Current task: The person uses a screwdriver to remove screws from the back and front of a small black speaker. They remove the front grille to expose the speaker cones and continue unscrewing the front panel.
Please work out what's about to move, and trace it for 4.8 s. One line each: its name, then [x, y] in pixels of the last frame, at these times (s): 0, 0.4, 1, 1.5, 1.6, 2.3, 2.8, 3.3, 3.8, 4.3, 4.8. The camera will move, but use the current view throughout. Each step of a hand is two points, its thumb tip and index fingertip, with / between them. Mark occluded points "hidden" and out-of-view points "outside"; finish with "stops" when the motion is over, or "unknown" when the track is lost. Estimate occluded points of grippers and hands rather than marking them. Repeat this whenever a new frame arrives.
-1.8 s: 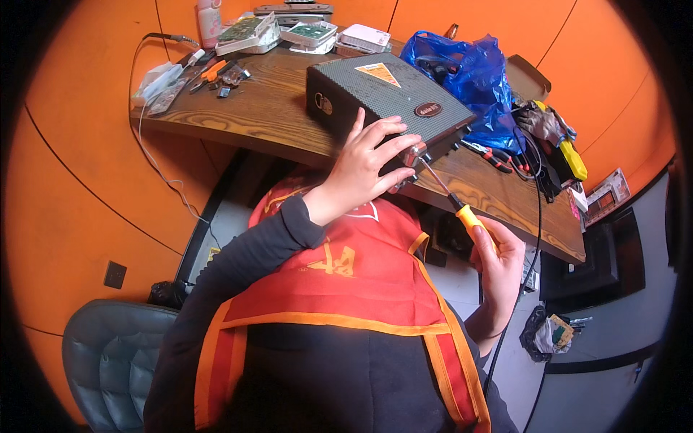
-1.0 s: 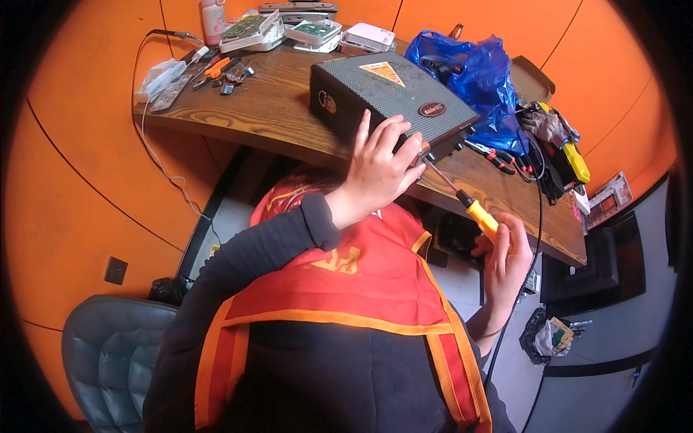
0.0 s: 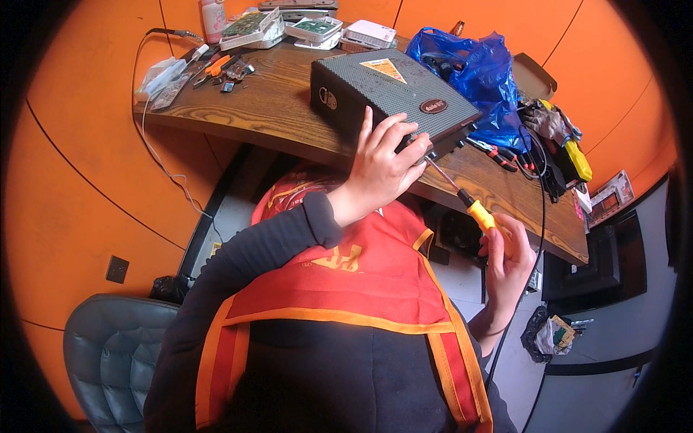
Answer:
yellow-handled screwdriver: [471, 202] [471, 204] [473, 204] [472, 204] [472, 205] [477, 209] [503, 214] [500, 212] [498, 211] [487, 225] [440, 232]
metal corner protector: hidden hidden [426, 154] [426, 153] [426, 153] [429, 155] [377, 103] [248, 74] stops
right hand: [487, 231]/[493, 220] [488, 234]/[494, 221] [487, 230]/[506, 217] [485, 233]/[502, 224] [485, 233]/[499, 224] [491, 240]/[496, 231] [509, 245]/[516, 240] [507, 241]/[516, 237] [503, 241]/[513, 238] [497, 247]/[496, 239] [442, 251]/[446, 236]

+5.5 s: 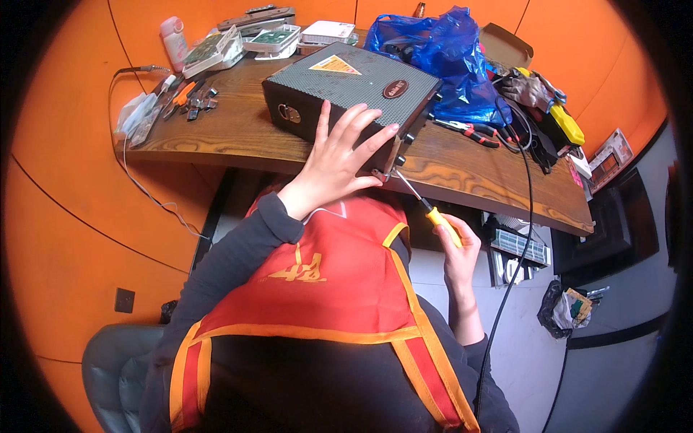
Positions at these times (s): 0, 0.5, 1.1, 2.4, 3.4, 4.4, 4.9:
yellow-handled screwdriver: [430, 210] [440, 206] [445, 202] [447, 195] [447, 194] [448, 195] [447, 200]
right hand: [436, 228]/[439, 216] [446, 220]/[449, 209] [455, 213]/[454, 213] [460, 206]/[460, 201] [462, 212]/[465, 190] [469, 206]/[470, 195] [461, 217]/[465, 200]

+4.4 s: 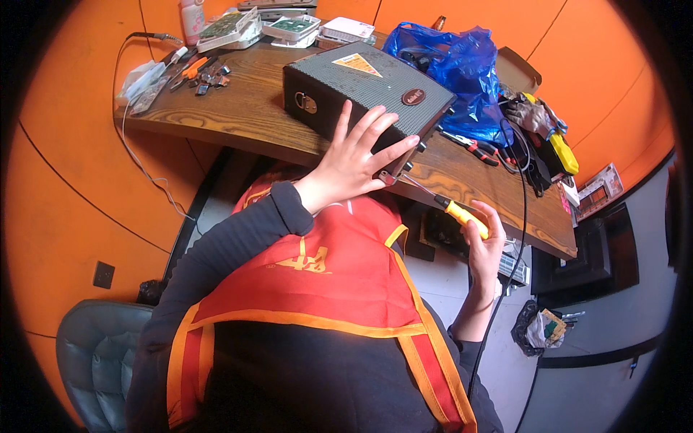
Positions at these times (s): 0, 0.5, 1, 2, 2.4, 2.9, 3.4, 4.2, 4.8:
yellow-handled screwdriver: [447, 205] [445, 209] [450, 201] [422, 198] [423, 197] [422, 200] [423, 220] [383, 191] [376, 211]
metal corner protector: [388, 179] [388, 179] [388, 179] [388, 179] [388, 179] [391, 189] [394, 199] [319, 99] [225, 72]
right hand: [466, 217]/[468, 208] [457, 227]/[461, 211] [469, 220]/[482, 207] [404, 176]/[403, 181] [403, 176]/[404, 180] [405, 181]/[408, 179] [400, 207]/[405, 199] [360, 177]/[363, 144] [352, 201]/[351, 172]

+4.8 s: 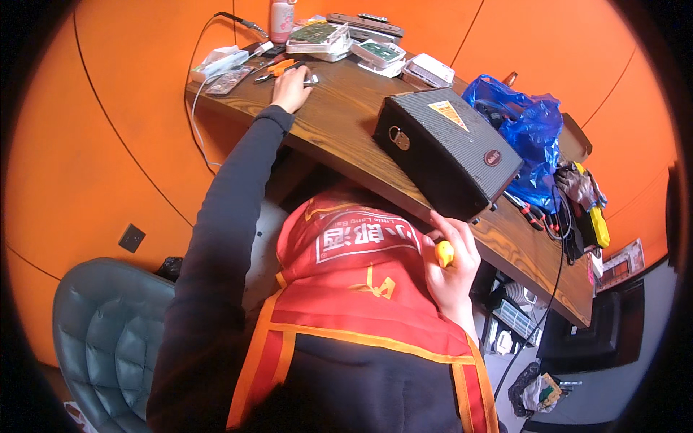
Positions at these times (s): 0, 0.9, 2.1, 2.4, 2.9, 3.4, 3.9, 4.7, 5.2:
small black speaker: [446, 149] [443, 146] [412, 164] [409, 166] [425, 216] [425, 217] [421, 218] [430, 215] [430, 216]
yellow-handled screwdriver: [444, 254] [457, 238] [482, 279] [466, 274] [489, 337] [538, 318] [519, 320] [526, 313] [535, 298]
left hand: [308, 87]/[305, 75] [401, 181]/[398, 130] [344, 135]/[340, 102] [360, 157]/[357, 120] [372, 246]/[358, 176] [363, 246]/[354, 179] [358, 249]/[349, 183] [375, 250]/[363, 186] [370, 250]/[359, 183]
right hand: [424, 241]/[431, 215] [448, 233]/[454, 194] [462, 263]/[478, 231] [441, 262]/[460, 235] [461, 324]/[473, 308] [570, 370]/[571, 313] [557, 364]/[544, 319] [554, 347]/[543, 308] [556, 335]/[553, 304]

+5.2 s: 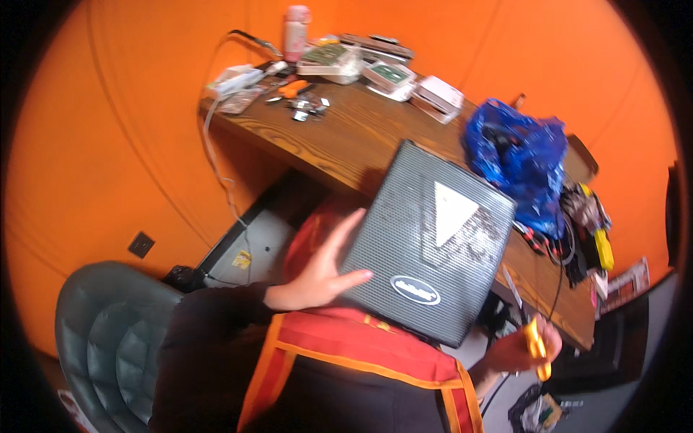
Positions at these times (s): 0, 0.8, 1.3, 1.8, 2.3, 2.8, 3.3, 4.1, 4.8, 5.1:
yellow-handled screwdriver: [530, 325] [486, 140] [476, 138] [484, 125] [485, 139] [475, 129] [442, 113] [523, 134] [511, 185] [509, 186]
left hand: [371, 274]/[363, 210] [371, 279]/[363, 212] [372, 279]/[364, 214] [373, 278]/[363, 215] [372, 274]/[365, 217] [372, 271]/[366, 217] [376, 278]/[368, 212] [303, 154]/[308, 148] [267, 92]/[267, 94] [266, 87]/[266, 88]
right hand: [548, 361]/[548, 330] [497, 128]/[490, 127] [479, 121]/[482, 124] [489, 100]/[484, 110] [494, 118]/[488, 131] [490, 109]/[481, 112] [424, 119]/[433, 112] [538, 113]/[526, 116] [528, 161]/[518, 169] [527, 162]/[517, 169]

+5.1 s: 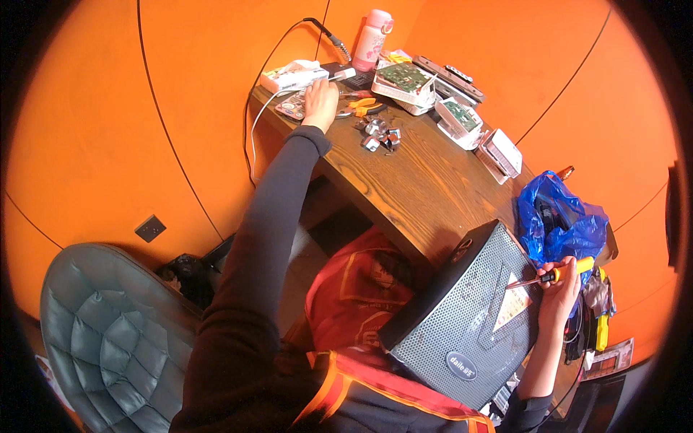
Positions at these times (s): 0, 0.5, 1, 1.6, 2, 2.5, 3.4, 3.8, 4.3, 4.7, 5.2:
small black speaker: [472, 316] [472, 316] [472, 316] [472, 311] [463, 305] [469, 309] [471, 307] [468, 310] stops
yellow-handled screwdriver: [553, 276] [552, 275] [583, 257] [614, 340] [564, 403] [594, 271] [578, 218] [557, 209] [572, 213] [588, 222] [583, 245]
red-handled flat screwdriver: [351, 94] [354, 83] [479, 121] [608, 282] [553, 374] [561, 240] [544, 217] [535, 201] [543, 187] [552, 221] [549, 232]
left hand: [330, 92]/[328, 92] [339, 86]/[334, 86] [398, 123]/[399, 125] [484, 239]/[494, 218] [443, 295]/[450, 242] [441, 305]/[453, 252] [446, 302]/[456, 251] [442, 311]/[453, 252] [440, 308]/[448, 250] [470, 265]/[475, 216] [483, 266]/[484, 218]
right hand: [575, 259]/[564, 262] [575, 259]/[565, 261] [597, 227]/[590, 216] [641, 317]/[648, 296] [591, 392]/[616, 363] [585, 244]/[598, 225] [566, 202]/[568, 182] [546, 176]/[543, 185] [571, 162]/[568, 159] [577, 204]/[582, 192] [569, 226]/[578, 204]

